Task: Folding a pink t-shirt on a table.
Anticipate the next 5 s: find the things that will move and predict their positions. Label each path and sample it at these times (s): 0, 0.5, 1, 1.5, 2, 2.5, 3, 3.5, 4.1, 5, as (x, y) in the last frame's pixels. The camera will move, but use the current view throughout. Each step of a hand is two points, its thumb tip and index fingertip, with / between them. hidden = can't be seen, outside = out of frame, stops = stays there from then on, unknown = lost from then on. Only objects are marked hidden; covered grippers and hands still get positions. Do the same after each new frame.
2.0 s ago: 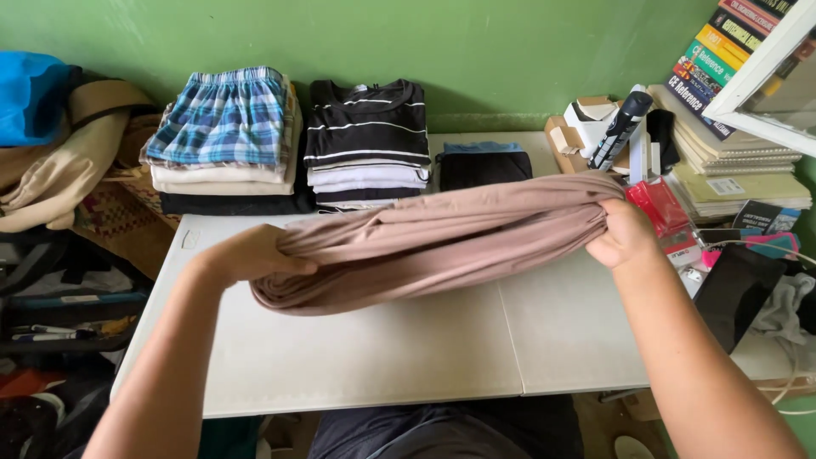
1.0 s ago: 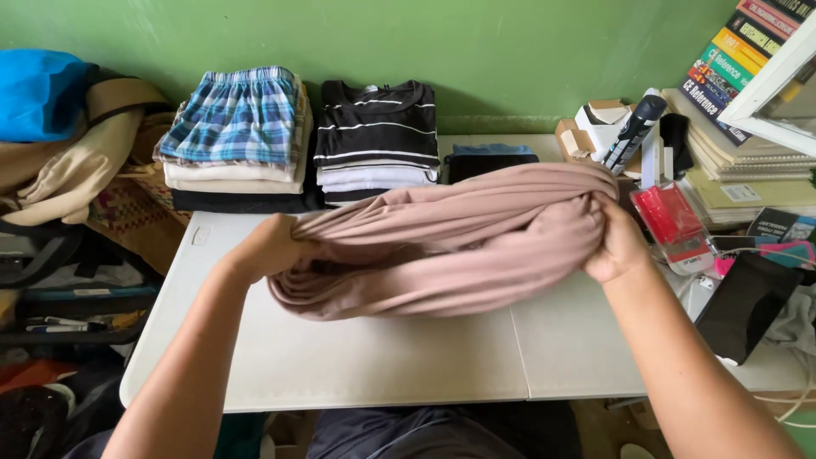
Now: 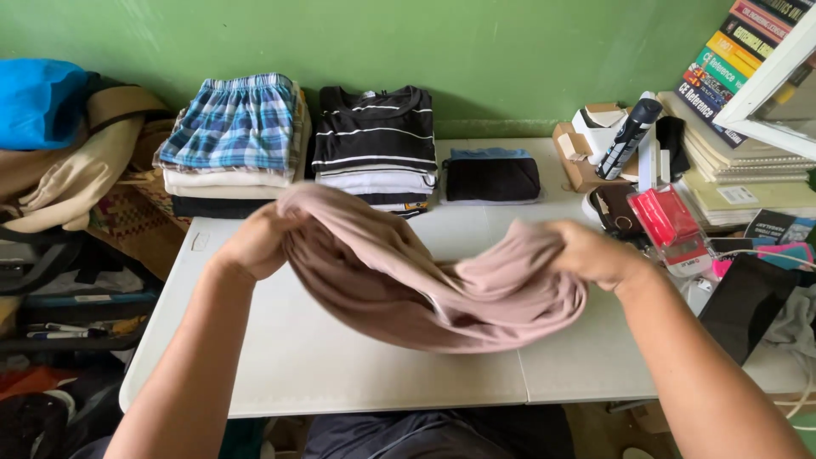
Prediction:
pink t-shirt: (427, 280) (425, 250) (400, 237) (367, 252) (354, 237) (377, 243) (381, 243) (380, 242) (353, 237) (348, 239)
left hand: (308, 215)/(325, 208) (300, 229)/(321, 229) (253, 182)/(284, 175) (261, 219)/(249, 224) (449, 235)/(434, 216) (376, 189)/(382, 198) (403, 195)/(410, 197) (388, 184)/(380, 187) (426, 211)/(418, 208) (386, 189)/(391, 207)
right hand: (537, 242)/(515, 229) (569, 206)/(561, 215) (527, 233)/(507, 235) (483, 219)/(476, 209) (478, 205)/(477, 216) (445, 236)/(450, 217) (420, 213)/(427, 204) (474, 209)/(465, 207) (452, 207)/(452, 197) (487, 196)/(478, 186)

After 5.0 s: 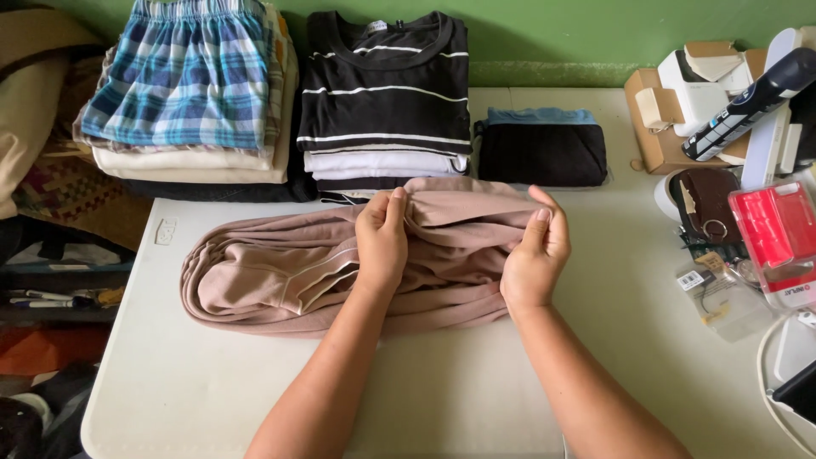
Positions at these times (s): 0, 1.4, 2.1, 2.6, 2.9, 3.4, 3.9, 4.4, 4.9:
pink t-shirt: (351, 265) (379, 269) (367, 280) (380, 254) (365, 250) (396, 303) (424, 278) (426, 282) (437, 288)
left hand: (399, 191)/(407, 214) (404, 195)/(393, 209) (420, 261)/(429, 231) (289, 177)/(300, 171) (122, 177)/(148, 177) (368, 157)/(368, 142) (414, 267)/(406, 248) (363, 283)/(350, 285) (327, 280)/(327, 265)
right hand: (543, 210)/(530, 190) (510, 206)/(487, 195) (520, 255)/(547, 255) (563, 223)/(545, 217) (583, 234)/(598, 232) (520, 258)/(569, 184) (604, 266)/(628, 232) (546, 244)/(549, 236) (624, 239)/(639, 236)

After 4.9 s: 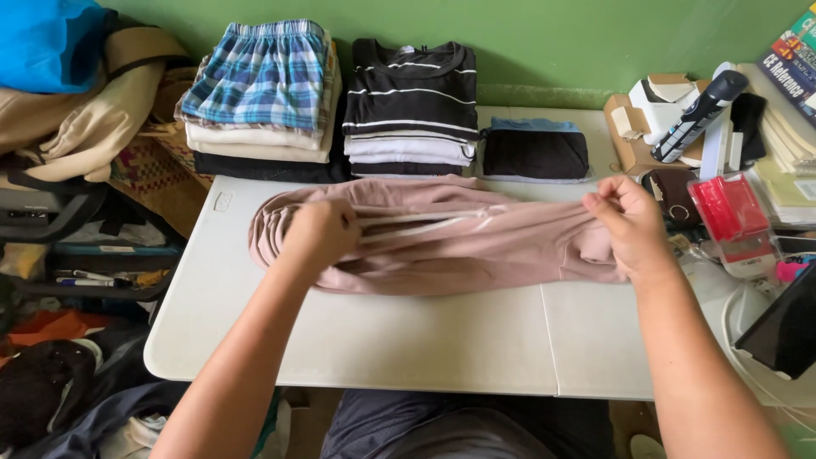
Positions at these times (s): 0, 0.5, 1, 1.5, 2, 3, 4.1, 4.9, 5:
pink t-shirt: (440, 238) (439, 225) (406, 223) (444, 230) (449, 229) (449, 226) (456, 238) (420, 253) (411, 253)
left hand: (353, 228)/(354, 219) (435, 189)/(415, 194) (526, 257)/(509, 254) (396, 233)/(400, 210) (412, 226)/(417, 242) (468, 254)/(460, 234) (425, 199)/(443, 197) (195, 210)/(174, 199) (257, 214)/(237, 182)
right hand: (587, 201)/(599, 199) (455, 236)/(441, 228) (420, 236)/(414, 219) (449, 226)/(448, 207) (466, 223)/(469, 204) (465, 192)/(486, 163) (472, 187)/(490, 181) (502, 250)/(491, 237) (527, 250)/(528, 243)

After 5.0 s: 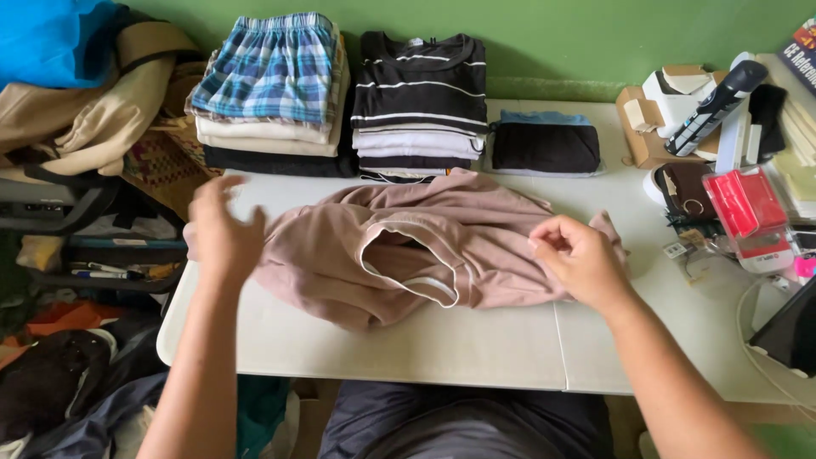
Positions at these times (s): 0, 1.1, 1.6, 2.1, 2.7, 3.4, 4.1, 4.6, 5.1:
pink t-shirt: (414, 250) (441, 192) (438, 191) (424, 214) (368, 239) (370, 248) (386, 240) (432, 167) (436, 239)
left hand: (261, 212)/(241, 180) (328, 85)/(314, 87) (303, 104)/(272, 108) (392, 157)/(360, 81) (205, 212)/(219, 188) (309, 237)/(313, 219) (331, 263)/(310, 182) (338, 191)/(335, 147) (297, 274)/(313, 255)
right hand: (532, 247)/(533, 239) (651, 106)/(650, 92) (646, 92)/(660, 90) (562, 133)/(551, 140) (527, 217)/(558, 209) (540, 219)/(548, 227) (613, 145)/(614, 138) (772, 116)/(766, 120) (786, 178)/(773, 164)

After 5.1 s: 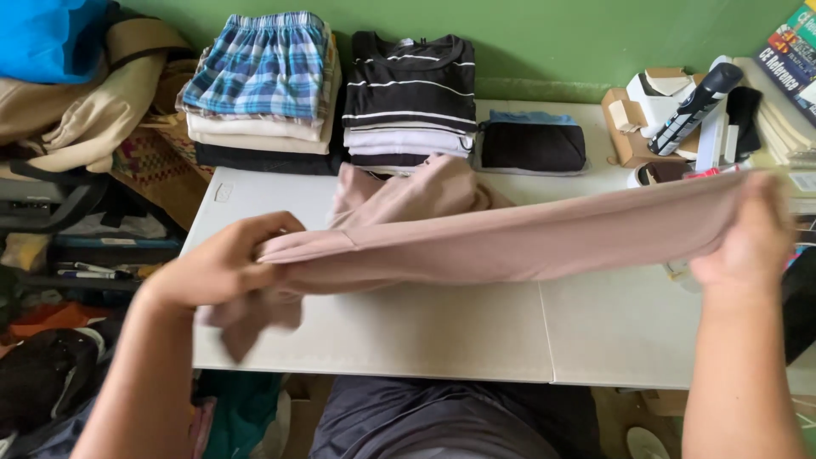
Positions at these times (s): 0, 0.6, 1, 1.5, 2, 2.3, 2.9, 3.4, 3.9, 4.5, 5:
pink t-shirt: (427, 236) (420, 284) (422, 284) (424, 291) (427, 292) (433, 278) (427, 262) (430, 276) (446, 286) (412, 264) (417, 269)
left hand: (290, 267)/(305, 249) (428, 301)/(435, 263) (375, 225)/(368, 198) (292, 263)/(296, 266) (388, 235)/(376, 213) (369, 257)/(359, 223) (330, 175)/(312, 167) (311, 235)/(286, 219) (283, 243)/(290, 217) (291, 166)/(273, 149) (337, 214)/(341, 198)
right hand: (764, 179)/(752, 166) (467, 290)/(454, 264) (481, 208)/(493, 196) (546, 294)/(545, 288) (529, 236)/(528, 241) (603, 181)/(603, 177) (632, 181)/(624, 158) (679, 167)/(681, 157) (750, 179)/(746, 181) (587, 155)/(597, 157) (500, 217)/(512, 183)

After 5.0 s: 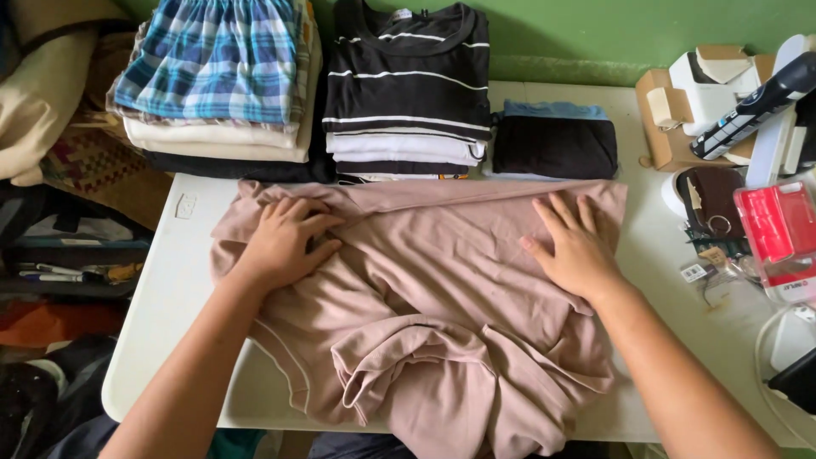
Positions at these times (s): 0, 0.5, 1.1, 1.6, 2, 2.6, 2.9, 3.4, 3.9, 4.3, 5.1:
pink t-shirt: (427, 300) (441, 296) (422, 293) (421, 298) (427, 297) (428, 302) (422, 304) (453, 249) (444, 247) (454, 238) (462, 239)
left hand: (334, 246)/(338, 225) (227, 222)/(210, 228) (202, 207)/(210, 223) (192, 211)/(183, 227) (348, 235)/(343, 205) (335, 265)/(325, 196) (295, 275)/(280, 209) (306, 219)/(315, 192) (307, 218)/(313, 202) (337, 197)/(338, 174) (437, 232)/(434, 222)
right hand: (524, 243)/(539, 200) (640, 234)/(663, 245) (627, 229)/(622, 230) (629, 224)/(616, 232) (595, 223)/(593, 213) (610, 247)/(642, 186) (564, 290)/(565, 224) (594, 219)/(600, 200) (582, 227)/(584, 219) (573, 221)/(561, 202) (532, 236)/(524, 226)

